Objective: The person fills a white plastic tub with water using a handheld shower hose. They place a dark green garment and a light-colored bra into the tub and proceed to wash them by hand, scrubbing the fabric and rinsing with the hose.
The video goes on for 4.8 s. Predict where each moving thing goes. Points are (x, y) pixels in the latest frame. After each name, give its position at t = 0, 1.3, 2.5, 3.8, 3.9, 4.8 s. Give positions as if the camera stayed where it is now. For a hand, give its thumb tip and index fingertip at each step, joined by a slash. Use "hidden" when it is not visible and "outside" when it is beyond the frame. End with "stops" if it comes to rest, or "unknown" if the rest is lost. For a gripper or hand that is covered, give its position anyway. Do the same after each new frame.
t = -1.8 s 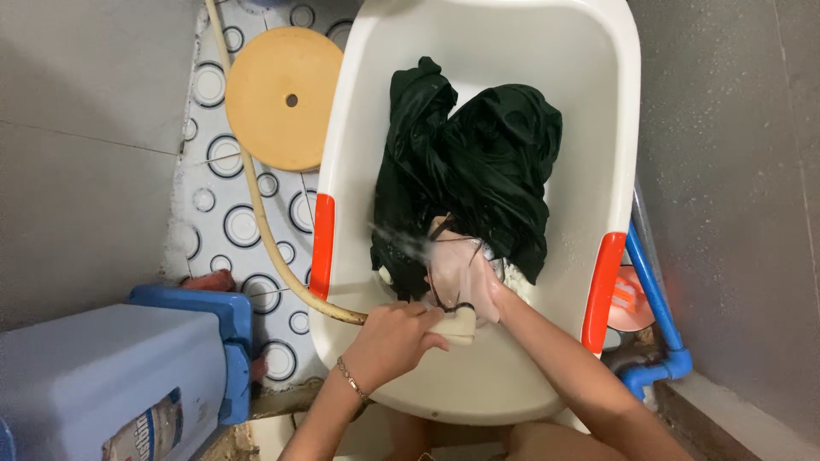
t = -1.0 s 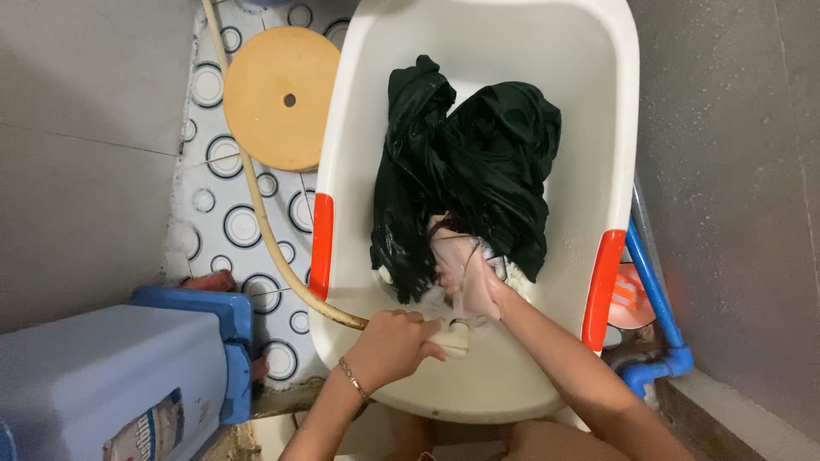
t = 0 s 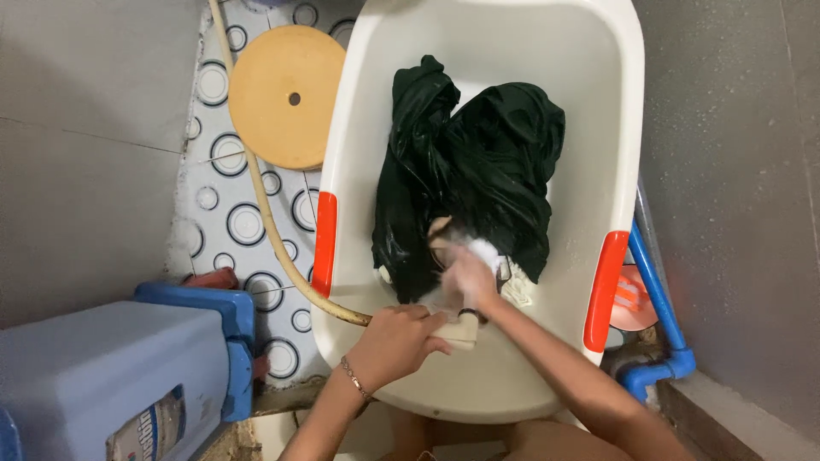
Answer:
cream handheld shower sprayer with hose: (456, 330) (450, 326) (414, 242) (469, 295) (468, 295) (436, 232)
dark green garment: (470, 168) (461, 185) (470, 168) (464, 165) (465, 164) (471, 165)
light beige bra: (461, 265) (474, 290) stops
left hand: (450, 347)/(442, 321) (444, 342)/(436, 314) (413, 267)/(396, 239) (459, 315)/(449, 283) (459, 313)/(447, 286) (426, 257)/(412, 225)
right hand: (451, 268)/(450, 262) (472, 225)/(478, 185) (461, 222)/(470, 193) stops

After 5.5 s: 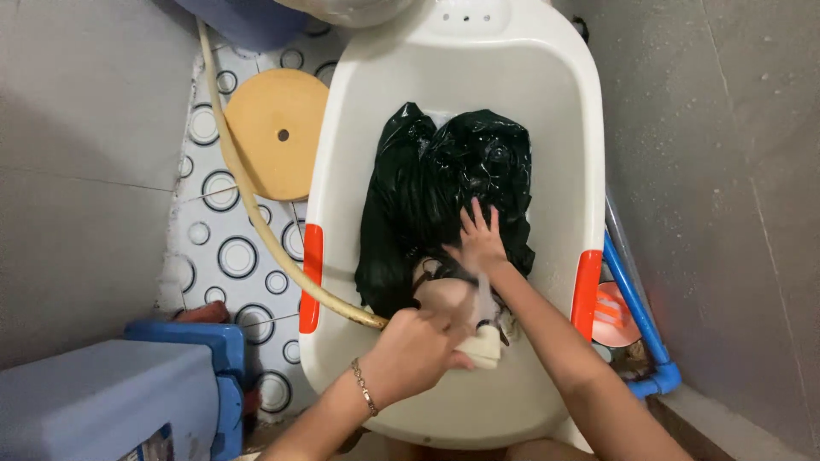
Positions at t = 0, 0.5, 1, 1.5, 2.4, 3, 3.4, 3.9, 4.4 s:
cream handheld shower sprayer with hose: (477, 348) (470, 378) (438, 390) (420, 391) (424, 392) stops
left hand: (472, 366)/(470, 326) (466, 393)/(455, 359) (430, 401)/(417, 396) (410, 401)/(396, 403) (417, 401)/(399, 404) stops

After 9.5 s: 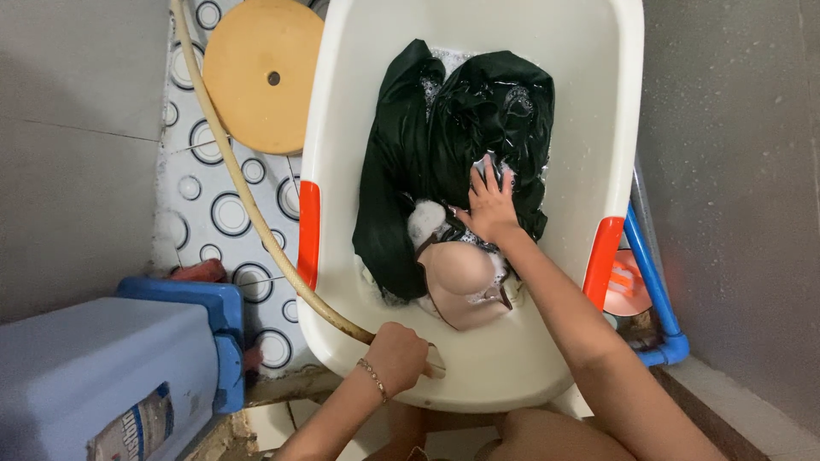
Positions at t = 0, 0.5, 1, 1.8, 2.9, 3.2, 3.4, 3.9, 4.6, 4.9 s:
cream handheld shower sprayer with hose: (433, 361) (434, 362) (434, 361) (435, 361) (434, 361) (434, 361) (435, 360) (435, 361) (445, 355) (455, 347)
left hand: (415, 365)/(404, 373) (421, 368)/(405, 374) (414, 363)/(407, 371) (423, 368)/(409, 372) (420, 368)/(409, 370) (421, 366)/(408, 372) (422, 367)/(409, 369) (415, 364)/(411, 368) (439, 366)/(426, 354) (453, 362)/(442, 336)

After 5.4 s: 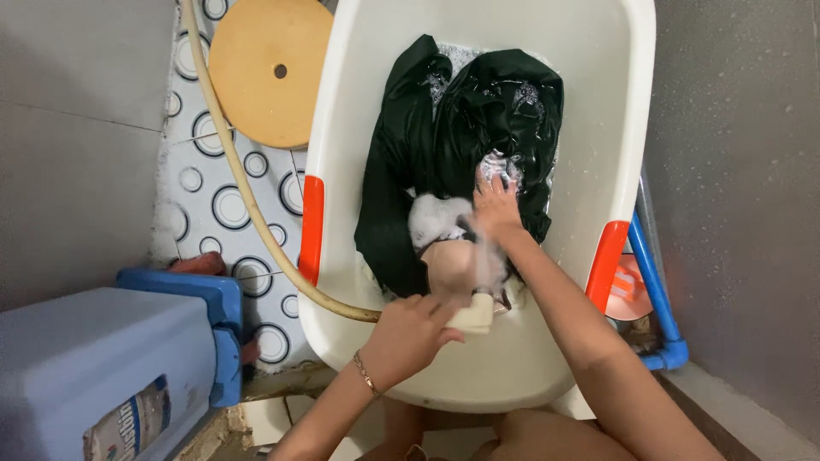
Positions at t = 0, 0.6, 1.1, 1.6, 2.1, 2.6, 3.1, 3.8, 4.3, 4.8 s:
cream handheld shower sprayer with hose: (469, 316) (478, 309) (478, 312) (480, 309) (475, 301) (463, 288) (460, 287) (463, 293) stops
left hand: (466, 339)/(461, 304) (471, 332)/(460, 299) (471, 335)/(460, 302) (472, 334)/(463, 300) (468, 325)/(459, 291) (453, 309)/(446, 275) (452, 306)/(444, 277) (454, 312)/(448, 282) stops

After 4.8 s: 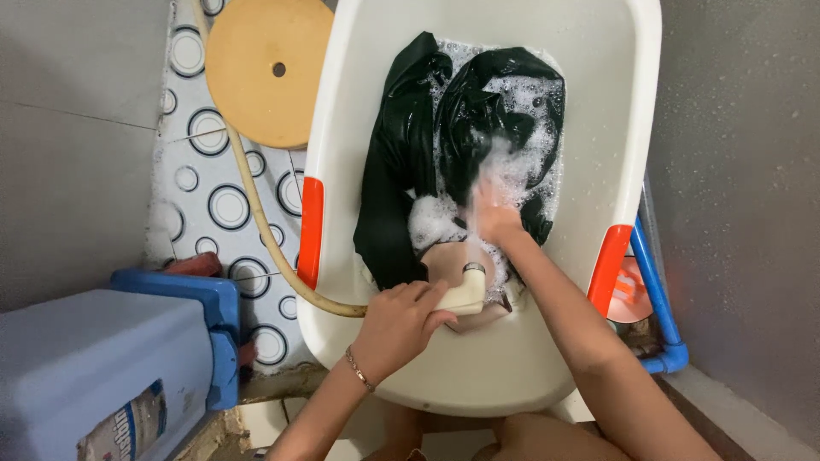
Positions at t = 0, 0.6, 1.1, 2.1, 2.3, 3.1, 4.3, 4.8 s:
cream handheld shower sprayer with hose: (463, 296) (460, 294) (458, 293) (439, 286) (431, 280) (417, 272) (410, 283) (393, 282)
dark green garment: (461, 142) (460, 142) (460, 142) (462, 143) (462, 142) (461, 145) (465, 145) (469, 165)
left hand: (453, 315)/(447, 284) (451, 313)/(445, 283) (451, 311)/(444, 282) (433, 304)/(425, 278) (424, 296)/(416, 272) (412, 291)/(399, 266) (406, 304)/(391, 280) (393, 300)/(374, 277)
right hand: (462, 213)/(469, 178) (474, 213)/(469, 182) (472, 215)/(470, 188) (463, 212)/(471, 185) (467, 219)/(476, 189) (432, 203)/(450, 174) (405, 204)/(422, 218) (410, 224)/(405, 180)

